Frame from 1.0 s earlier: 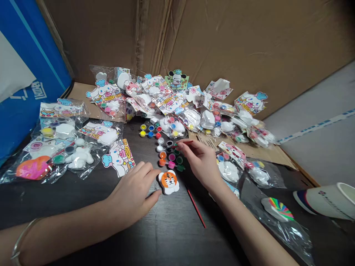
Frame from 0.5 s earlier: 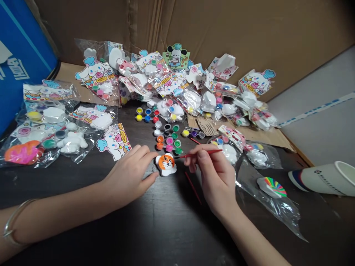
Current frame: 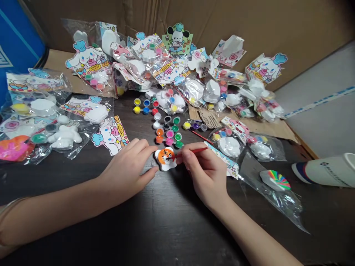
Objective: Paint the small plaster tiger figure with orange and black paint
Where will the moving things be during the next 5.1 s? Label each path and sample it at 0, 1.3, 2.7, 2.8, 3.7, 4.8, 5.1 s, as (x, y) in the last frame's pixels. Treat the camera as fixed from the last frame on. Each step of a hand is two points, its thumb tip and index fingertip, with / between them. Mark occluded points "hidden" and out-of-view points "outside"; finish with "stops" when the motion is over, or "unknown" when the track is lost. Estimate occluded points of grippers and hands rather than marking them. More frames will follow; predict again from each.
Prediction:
red paintbrush with black paint: (190, 152) (187, 157) (185, 156) (187, 156) (185, 158) (189, 157) (198, 152)
right hand: (183, 150)/(179, 158) (182, 155)/(175, 162) (180, 156)/(174, 164) (181, 155)/(175, 165) (179, 158)/(173, 165) (184, 156)/(177, 164) (198, 150)/(187, 155)

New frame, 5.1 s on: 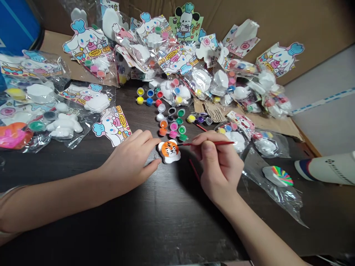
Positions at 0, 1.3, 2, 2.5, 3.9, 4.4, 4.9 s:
red paintbrush with black paint: (205, 144) (218, 127) (198, 116) (188, 119) stops
red paintbrush with orange paint: (195, 170) (195, 170) (195, 170) (195, 170) (173, 176) (204, 185) (220, 148)
right hand: (205, 141)/(193, 147) (218, 126)/(214, 125) (190, 114)/(182, 115) (183, 115)/(181, 109) (170, 187)/(181, 190) (205, 191)/(211, 201) (230, 144)/(223, 145)

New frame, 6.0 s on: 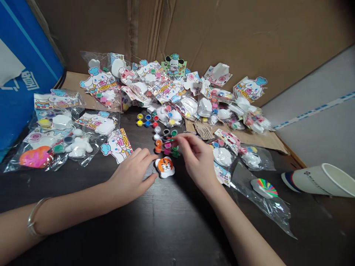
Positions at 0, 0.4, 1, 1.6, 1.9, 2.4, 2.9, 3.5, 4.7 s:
red paintbrush with orange paint: (179, 140) (194, 155) (185, 157) (184, 158) (185, 158) (185, 158) (185, 158) (184, 158) (182, 159)
right hand: (179, 137)/(174, 141) (204, 148)/(197, 157) (185, 156)/(180, 161) (185, 156)/(179, 162) (186, 156)/(180, 161) (186, 156)/(180, 161) (185, 156)/(180, 161) (184, 156)/(179, 161) (184, 159)/(176, 163)

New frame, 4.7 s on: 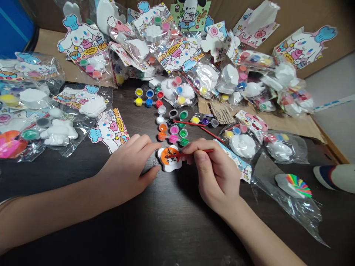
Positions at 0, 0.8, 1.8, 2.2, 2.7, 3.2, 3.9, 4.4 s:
right hand: (196, 151)/(183, 157) (197, 150)/(186, 157) (203, 150)/(190, 156) (198, 151)/(187, 159) (199, 149)/(189, 157) (200, 152)/(189, 159) (196, 154)/(185, 160) (197, 154)/(187, 163)

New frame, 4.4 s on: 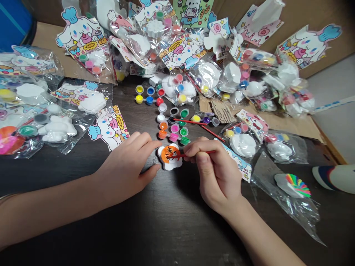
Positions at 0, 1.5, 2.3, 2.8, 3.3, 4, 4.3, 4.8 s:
right hand: (198, 152)/(188, 161) (200, 156)/(190, 162) (204, 154)/(194, 160) (194, 153)/(185, 158) (194, 154)/(188, 161) (192, 158)/(185, 166) (194, 156)/(185, 162) (195, 148)/(186, 153)

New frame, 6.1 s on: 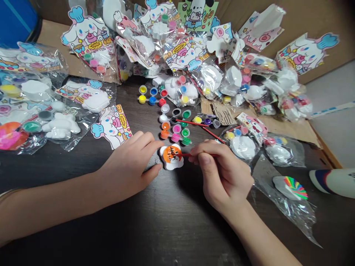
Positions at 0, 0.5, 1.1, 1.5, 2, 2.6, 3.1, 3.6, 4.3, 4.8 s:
red paintbrush with orange paint: (197, 154) (201, 151) (202, 148) (198, 148) (198, 147) (200, 148) (201, 149) (205, 149) (199, 150) (199, 152)
right hand: (199, 154)/(191, 160) (207, 149)/(198, 157) (211, 143)/(198, 149) (205, 143)/(193, 151) (206, 141)/(194, 150) (206, 142)/(195, 151) (207, 143)/(195, 152) (214, 144)/(200, 153) (209, 146)/(197, 155) (204, 149)/(194, 158)

